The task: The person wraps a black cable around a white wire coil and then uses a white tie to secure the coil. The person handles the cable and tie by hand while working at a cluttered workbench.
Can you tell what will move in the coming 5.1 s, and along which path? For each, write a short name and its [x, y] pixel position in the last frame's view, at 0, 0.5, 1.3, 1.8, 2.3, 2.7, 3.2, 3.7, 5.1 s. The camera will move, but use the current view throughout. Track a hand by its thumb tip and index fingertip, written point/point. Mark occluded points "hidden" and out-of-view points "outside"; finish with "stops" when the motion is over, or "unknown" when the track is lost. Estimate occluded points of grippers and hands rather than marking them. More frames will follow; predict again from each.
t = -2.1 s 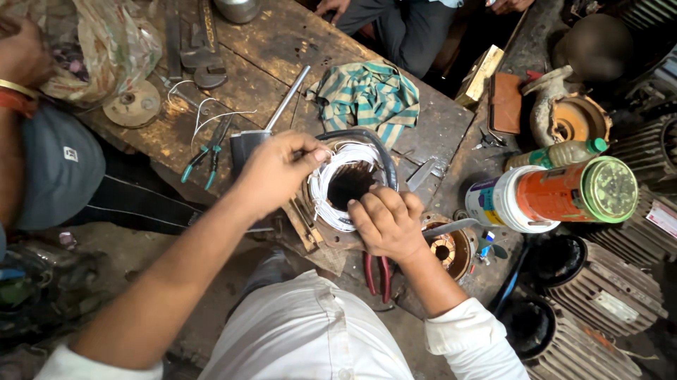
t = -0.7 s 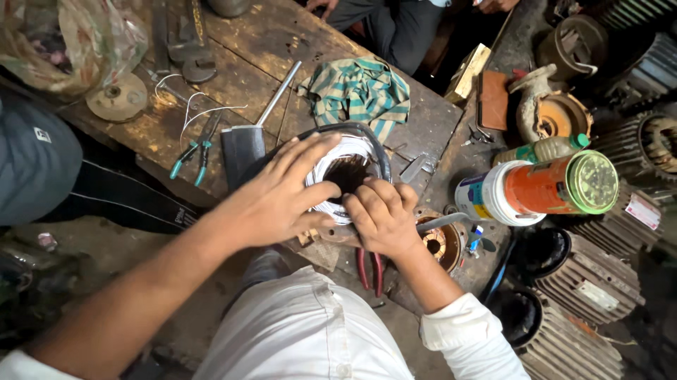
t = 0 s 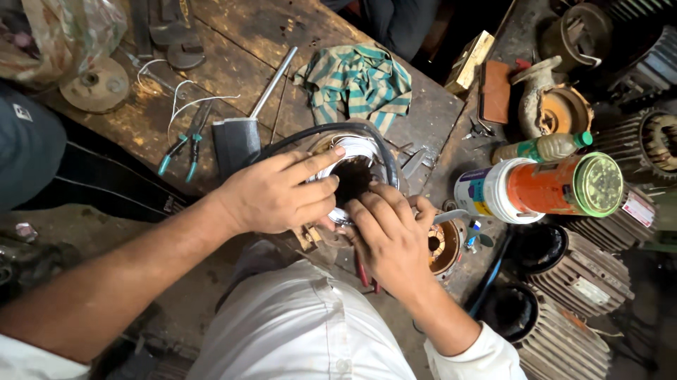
motor stator with white wire coil: [347, 185] [340, 181] [338, 172] [343, 180] [337, 179] [340, 181] [343, 188] [336, 183] [336, 183]
black cable: [358, 127] [351, 125] [353, 120] [380, 157] [375, 145] [383, 153] [381, 143] [355, 123] [355, 123]
left hand: [326, 224]/[325, 196] [338, 223]/[324, 202] [329, 196]/[342, 173] [374, 155]/[366, 118] [369, 142]/[366, 112] [377, 138]/[372, 96] [388, 152]/[383, 114] [300, 169]/[302, 135] outside
right hand: [344, 227]/[351, 201] [328, 232]/[351, 199] [321, 213]/[340, 193] [316, 224]/[340, 199] [318, 214]/[338, 189] [322, 217]/[344, 189] [327, 225]/[359, 192] [383, 274]/[417, 259] unknown

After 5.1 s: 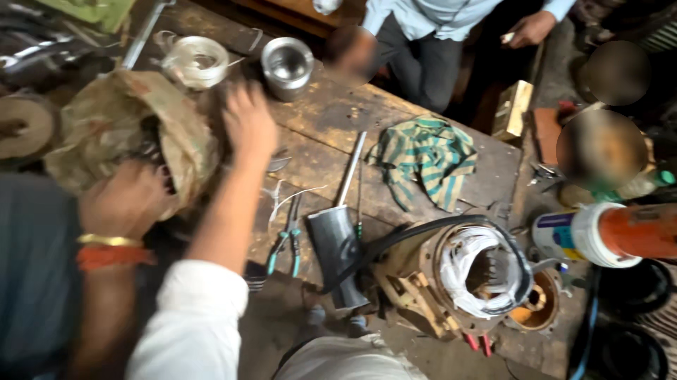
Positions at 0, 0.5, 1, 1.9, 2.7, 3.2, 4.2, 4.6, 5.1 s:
roll of white wire in plastic wrap: [198, 61] [195, 65] [165, 19] [458, 348] [620, 316] [509, 237] stops
white tie wire: hidden hidden hidden [347, 352] [399, 342] [459, 374] [487, 378] [500, 332] [492, 331]
left hand: [263, 92]/[252, 61] [219, 78]/[203, 46] [199, 31]/[170, 7] outside [313, 357]/[312, 347] outside outside/[447, 365] [473, 379]/[470, 366] [455, 363]/[446, 346]

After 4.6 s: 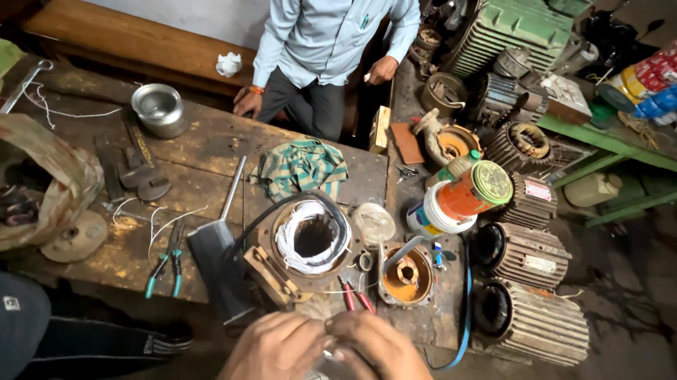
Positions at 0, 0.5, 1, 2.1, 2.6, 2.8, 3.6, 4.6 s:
white tie wire: [338, 292] [333, 293] [350, 277] [345, 285] [340, 273] [340, 263] [302, 273] [307, 247]
left hand: [321, 342]/[317, 330] [300, 328]/[294, 316] [283, 322]/[280, 312] [286, 297]/[283, 269] [290, 280]/[300, 271] [309, 303]/[306, 278] [311, 307]/[309, 286] [310, 298]/[304, 285]
right hand: [345, 353]/[341, 331] [331, 320]/[332, 307] [312, 323]/[313, 309] [381, 297]/[379, 286] [374, 277]/[366, 263] [367, 272]/[355, 250] [352, 293]/[337, 267] [336, 275]/[340, 277]

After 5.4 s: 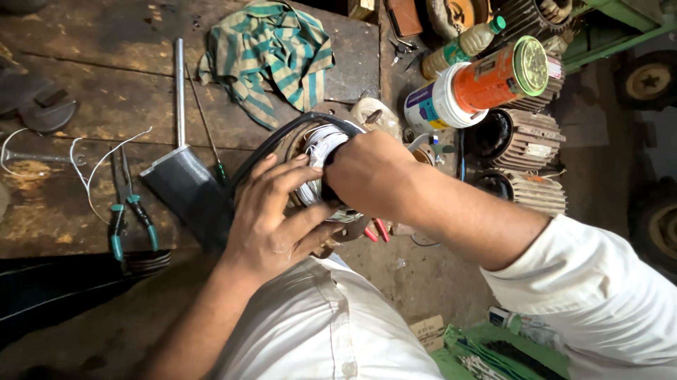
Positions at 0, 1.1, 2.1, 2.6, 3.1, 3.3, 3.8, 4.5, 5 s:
motor stator with white wire coil: [323, 174] [322, 173] [305, 156] [284, 150] [312, 171] stops
black cable: [315, 117] [315, 117] [315, 117] [315, 117] [315, 117] [315, 117] [315, 117] [315, 117] [293, 117]
white tie wire: [314, 158] [313, 157] [366, 198] [368, 198] [323, 181] [342, 204] [346, 219] [354, 236] [319, 177]
left hand: [336, 227]/[327, 210] [338, 229]/[326, 210] [344, 239]/[344, 219] [331, 225]/[332, 201] [343, 248]/[331, 243] [390, 264]/[377, 249] [367, 263]/[359, 260] [364, 271]/[362, 270] [289, 205]/[306, 186]
right hand: [352, 189]/[356, 189] [351, 185]/[356, 184] [329, 163]/[331, 161] [312, 158]/[308, 153] [368, 176]/[377, 136] [352, 196]/[362, 155] [343, 205]/[345, 180] [366, 159]/[360, 133] [295, 122]/[282, 107]

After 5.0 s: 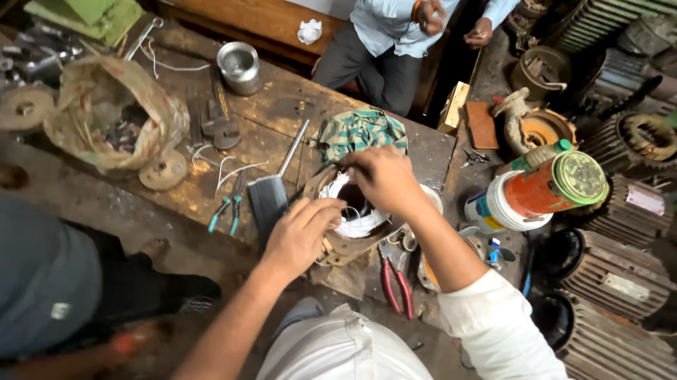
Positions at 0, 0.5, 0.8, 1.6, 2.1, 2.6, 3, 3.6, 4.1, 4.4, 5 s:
black cable: [344, 164] [349, 160] [349, 160] [349, 160] [349, 160] [349, 160] [351, 169] [319, 156] [359, 161] [351, 162] [351, 162]
white tie wire: [351, 212] [352, 215] [350, 215] [357, 237] [355, 292] [270, 274] [280, 250] [289, 266] [288, 268] [278, 239] [346, 241]
left hand: [324, 226]/[338, 214] [329, 230]/[340, 218] [321, 233]/[336, 222] [347, 243]/[337, 223] [361, 264]/[362, 252] [344, 247]/[350, 237] [338, 236]/[349, 213] [340, 237]/[350, 216] [342, 234]/[350, 218] [343, 230]/[346, 215] [334, 258]/[340, 226]
right hand: [350, 173]/[345, 162] [394, 209]/[382, 181] [386, 211]/[378, 193] [380, 227]/[380, 226] [373, 347]/[375, 349] [351, 160]/[357, 153] [374, 152]/[369, 146] [319, 157]/[313, 149] [379, 167]/[378, 156] [350, 220]/[346, 203] [374, 215]/[359, 214]

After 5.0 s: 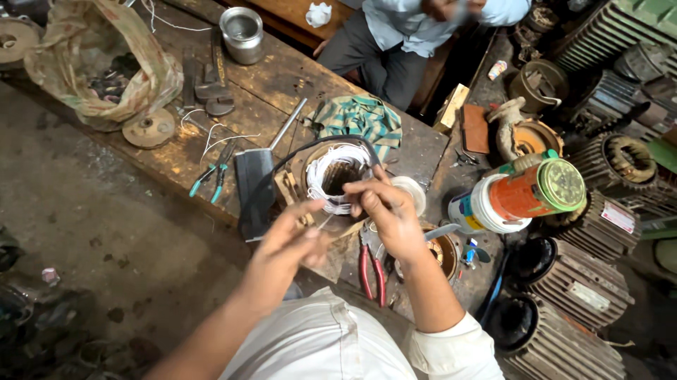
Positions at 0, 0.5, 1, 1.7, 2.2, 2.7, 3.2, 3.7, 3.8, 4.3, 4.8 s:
black cable: [347, 138] [347, 138] [347, 138] [320, 142] [355, 137] [347, 137] stops
white tie wire: [330, 217] [355, 199] [368, 226] [344, 198] [345, 213] [365, 206] [344, 200] [335, 219] [337, 220] [361, 208] hidden
left hand: [317, 232]/[326, 202] [342, 197]/[356, 183] [363, 234]/[370, 231] [323, 214]/[339, 197] [317, 223]/[340, 209] [320, 225]/[345, 213] [307, 222]/[341, 212] [309, 224]/[318, 213] [311, 228]/[317, 217] [344, 233]/[343, 225] [311, 222]/[320, 204]
right hand: [361, 195]/[346, 194] [379, 193]/[360, 185] [407, 219]/[395, 205] [335, 143]/[340, 139] [383, 167]/[389, 163] [407, 183]/[406, 176] [358, 201]/[355, 188] [379, 208]/[379, 206] [381, 207]/[381, 207] [382, 205]/[383, 200] [373, 185]/[357, 155]

